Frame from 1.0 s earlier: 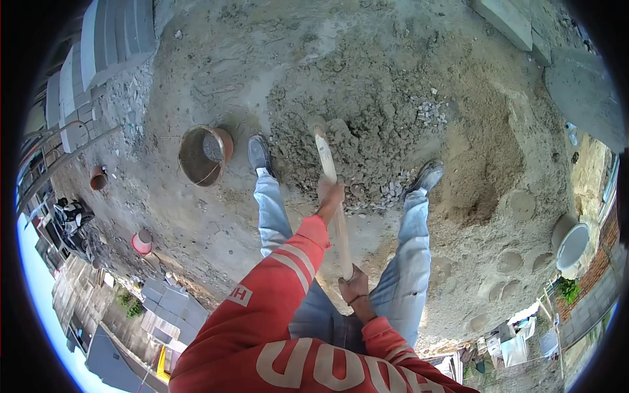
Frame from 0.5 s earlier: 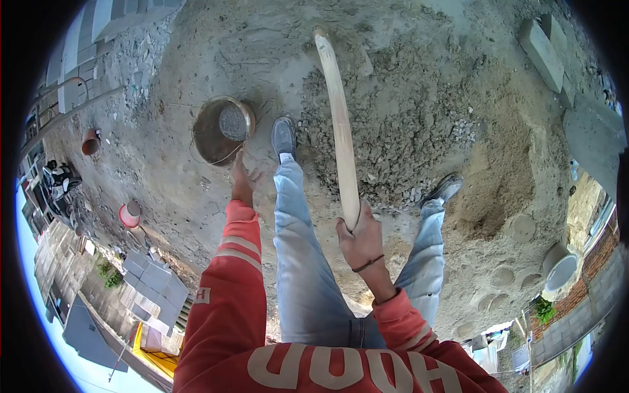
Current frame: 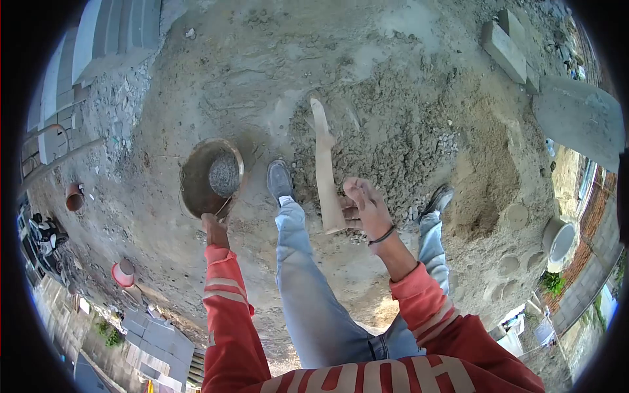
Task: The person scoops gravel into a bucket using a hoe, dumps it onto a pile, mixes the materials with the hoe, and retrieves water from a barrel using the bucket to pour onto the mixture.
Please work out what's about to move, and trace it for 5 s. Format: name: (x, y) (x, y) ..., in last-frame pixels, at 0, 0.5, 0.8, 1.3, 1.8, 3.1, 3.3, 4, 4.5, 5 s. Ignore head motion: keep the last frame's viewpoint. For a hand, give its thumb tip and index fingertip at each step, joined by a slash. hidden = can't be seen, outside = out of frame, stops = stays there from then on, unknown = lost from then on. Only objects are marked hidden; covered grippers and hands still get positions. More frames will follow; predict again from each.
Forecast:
cement-stained orange bucket with wire handle: (213, 178) outside (604, 198) hidden hidden hidden hidden (605, 216) (509, 240) (459, 261)
left hand: (222, 218)/(215, 214) outside/(112, 365) unknown
right hand: (350, 188)/(349, 186) (555, 245)/(545, 232) (607, 266)/(601, 249) unknown

